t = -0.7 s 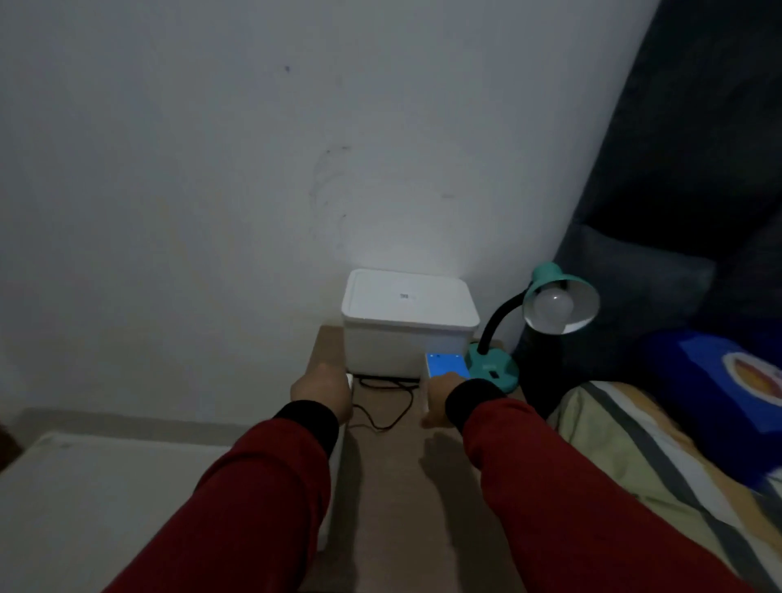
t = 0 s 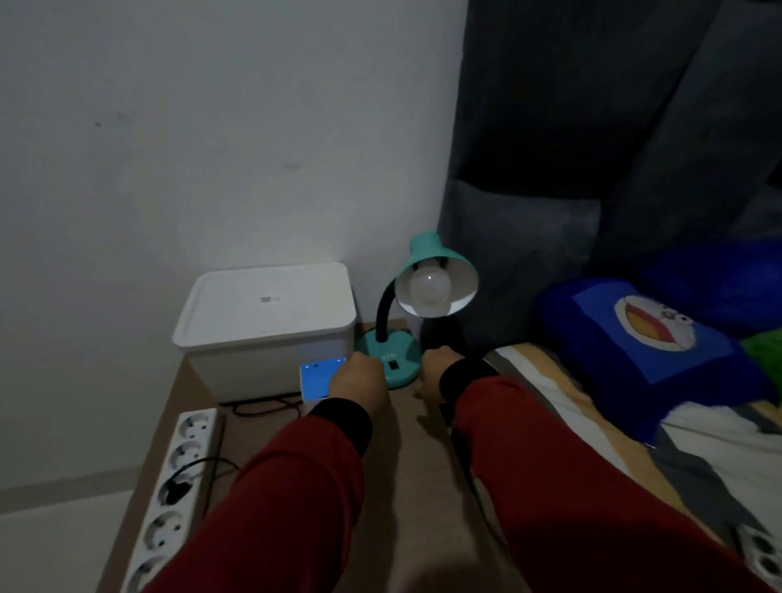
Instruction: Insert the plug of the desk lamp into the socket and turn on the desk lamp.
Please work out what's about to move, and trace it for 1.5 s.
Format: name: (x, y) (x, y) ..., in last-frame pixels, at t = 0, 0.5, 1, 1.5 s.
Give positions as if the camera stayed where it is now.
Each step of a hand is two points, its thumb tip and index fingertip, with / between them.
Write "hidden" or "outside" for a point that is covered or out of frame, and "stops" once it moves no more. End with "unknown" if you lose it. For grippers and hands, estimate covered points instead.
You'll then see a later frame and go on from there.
left hand: (372, 381)/(367, 375) (394, 407)/(369, 379) stops
right hand: (415, 388)/(428, 371) (400, 393)/(393, 359) (395, 391)/(392, 365) (398, 395)/(397, 373)

